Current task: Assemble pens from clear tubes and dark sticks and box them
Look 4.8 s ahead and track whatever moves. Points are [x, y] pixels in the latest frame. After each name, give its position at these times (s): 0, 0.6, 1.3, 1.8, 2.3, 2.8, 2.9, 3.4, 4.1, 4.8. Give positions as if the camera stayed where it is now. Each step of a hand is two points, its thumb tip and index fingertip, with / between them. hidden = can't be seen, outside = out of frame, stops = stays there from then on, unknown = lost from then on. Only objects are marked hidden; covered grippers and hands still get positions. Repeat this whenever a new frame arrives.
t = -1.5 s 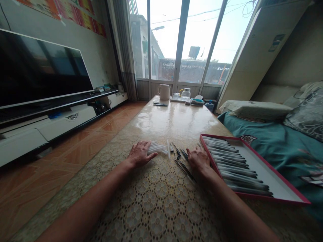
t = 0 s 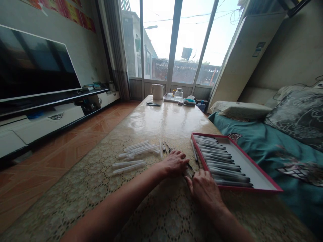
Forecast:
clear pen with black end: [195, 153] [190, 153] [190, 150] [190, 150] [187, 145] [177, 141] [178, 142] [182, 144] stops
bunch of clear tubes: [137, 153] [137, 153] [137, 153] [148, 149] [145, 148] [143, 148] [143, 149] [147, 150] [148, 162] [151, 170]
bunch of dark refill sticks: [187, 168] [186, 174] [170, 159] [172, 163] [172, 165] [172, 165] [172, 165] [170, 169] hidden hidden
left hand: [188, 169]/[190, 163] [185, 181]/[189, 169] [198, 195]/[189, 173] [151, 153]/[146, 142] [144, 152]/[139, 142] [143, 152]/[140, 144] [143, 152]/[141, 145] [147, 155]/[145, 146] [148, 172]/[154, 161] [155, 179]/[155, 161]
right hand: [188, 176]/[195, 179] [197, 164]/[192, 163] [193, 159]/[190, 157] [175, 182]/[178, 164] [184, 150]/[188, 147] [178, 141]/[178, 141] [178, 144]/[178, 146] [160, 146]/[161, 140] [160, 169]/[157, 157] [157, 173]/[155, 160]

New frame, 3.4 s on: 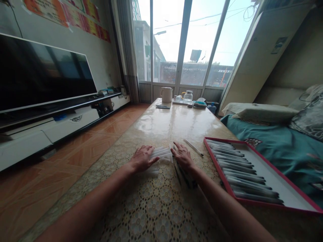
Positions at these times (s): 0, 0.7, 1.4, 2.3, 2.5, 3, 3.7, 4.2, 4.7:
bunch of clear tubes: [160, 154] [163, 167] [168, 176] [172, 195] [168, 190] stops
bunch of dark refill sticks: [183, 175] hidden hidden [204, 209] [195, 189] stops
clear pen tube: hidden hidden hidden hidden hidden [156, 197] [155, 190] [158, 175] [151, 173]
dark refill stick: hidden hidden hidden hidden hidden hidden [188, 178] [185, 179] [182, 187]
left hand: [160, 158]/[157, 149] [161, 176]/[167, 165] [168, 184]/[168, 165] [156, 194]/[162, 173] [141, 200]/[147, 193] [150, 200]/[155, 197] [150, 193]/[157, 190] [162, 174]/[155, 163] [153, 173]/[150, 171]
right hand: [172, 149]/[173, 143] [173, 173]/[169, 161] [170, 178]/[167, 164] [196, 180]/[191, 171] [229, 215]/[228, 209] [212, 202]/[204, 197] [195, 190]/[192, 193] [196, 188]/[189, 187] [194, 196]/[190, 196]

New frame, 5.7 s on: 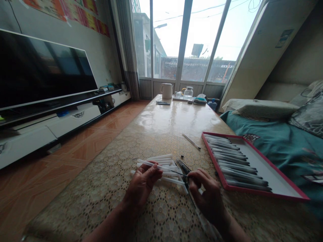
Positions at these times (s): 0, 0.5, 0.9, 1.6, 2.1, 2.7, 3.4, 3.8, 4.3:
bunch of dark refill sticks: [185, 169] [185, 169] [185, 169] [186, 173] [181, 166] [191, 163] stops
clear pen tube: [154, 166] [164, 170] [166, 176] [167, 175] [165, 174] [164, 168] stops
left hand: [158, 166]/[155, 164] [162, 171]/[162, 168] [165, 173]/[165, 173] [167, 173]/[166, 173] [167, 172]/[167, 172] [164, 167]/[163, 166] [164, 167]/[162, 165] [165, 168]/[164, 167] [166, 168]/[164, 167]
right hand: [191, 181]/[188, 183] [200, 171]/[193, 171] [189, 192]/[192, 188] [199, 187]/[188, 179] [194, 174]/[185, 170] [184, 172]/[183, 172] [180, 175]/[179, 174] [181, 172]/[181, 179] [181, 175]/[181, 176]

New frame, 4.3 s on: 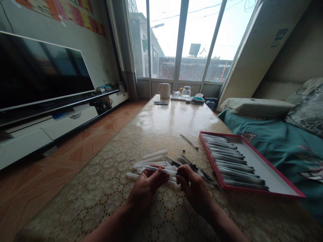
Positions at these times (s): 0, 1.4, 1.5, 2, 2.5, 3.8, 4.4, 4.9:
clear pen tube: [162, 170] [163, 171] [162, 170] [162, 170] [162, 171] [185, 159] stops
left hand: [162, 170]/[161, 168] [163, 170]/[163, 169] [163, 169]/[162, 168] [163, 170]/[162, 168] [163, 170]/[162, 169] [133, 165]/[137, 164] [139, 164]/[141, 163] [140, 163]/[143, 161]
right hand: [178, 177]/[178, 178] [180, 175]/[180, 183] [179, 176]/[178, 178] [179, 176]/[179, 180] [179, 176]/[178, 181] [190, 167]/[186, 167] stops

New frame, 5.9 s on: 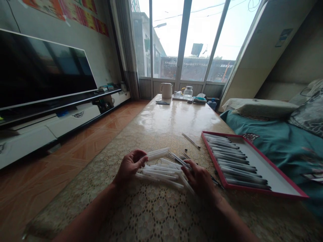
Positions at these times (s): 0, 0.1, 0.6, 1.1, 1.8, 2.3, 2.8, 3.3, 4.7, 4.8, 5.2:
clear pen tube: [181, 161] [179, 163] [170, 171] [171, 175] [171, 177] [203, 153] [229, 145] [222, 141] hidden hidden hidden
left hand: [149, 158]/[147, 156] [148, 157]/[146, 157] [157, 163]/[157, 166] [163, 167]/[162, 169] [165, 172]/[166, 173] [153, 162]/[151, 155] [151, 160]/[150, 155] [149, 159]/[148, 155] [171, 177]/[174, 171] [169, 174]/[173, 172] [157, 161]/[161, 165]
right hand: [184, 168]/[182, 165] [184, 169]/[180, 168] [179, 181]/[176, 180] [178, 180]/[175, 182] [176, 181]/[180, 191] [208, 159]/[203, 158] [236, 148]/[232, 146] [227, 144]/[222, 142] [178, 176]/[177, 178] [175, 177]/[174, 179] [196, 167]/[193, 167]

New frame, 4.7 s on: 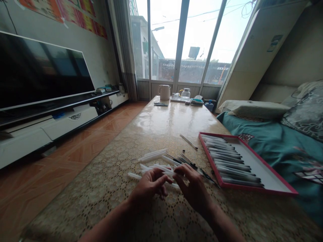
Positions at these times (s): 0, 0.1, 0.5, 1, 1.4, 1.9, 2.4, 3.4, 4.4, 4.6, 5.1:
bunch of dark refill sticks: [188, 163] [188, 163] [188, 163] [188, 163] [188, 163] [188, 163] [188, 163] [179, 163] [180, 159] stops
clear pen tube: [156, 171] [158, 172] [155, 166] [153, 166] [152, 164] [153, 165] [153, 163] [153, 165] [155, 165] [157, 167] [157, 166]
dark refill stick: hidden hidden hidden [184, 167] [181, 165] [172, 170] [172, 163] hidden hidden hidden hidden
left hand: [168, 177]/[172, 171] [167, 175]/[171, 172] [155, 162]/[159, 166] [154, 161]/[157, 165] [152, 162]/[155, 164] [154, 162]/[155, 163] [153, 163]/[154, 163] [152, 163]/[154, 163] [156, 163]/[158, 165] stops
right hand: [176, 176]/[174, 179] [173, 177]/[171, 179] [193, 168]/[190, 168] [192, 168]/[192, 169] [188, 165]/[187, 167] [178, 175]/[177, 177] [199, 161]/[193, 160] [188, 168]/[183, 168] [179, 169]/[180, 169] [178, 171]/[179, 171] [176, 175]/[175, 174]

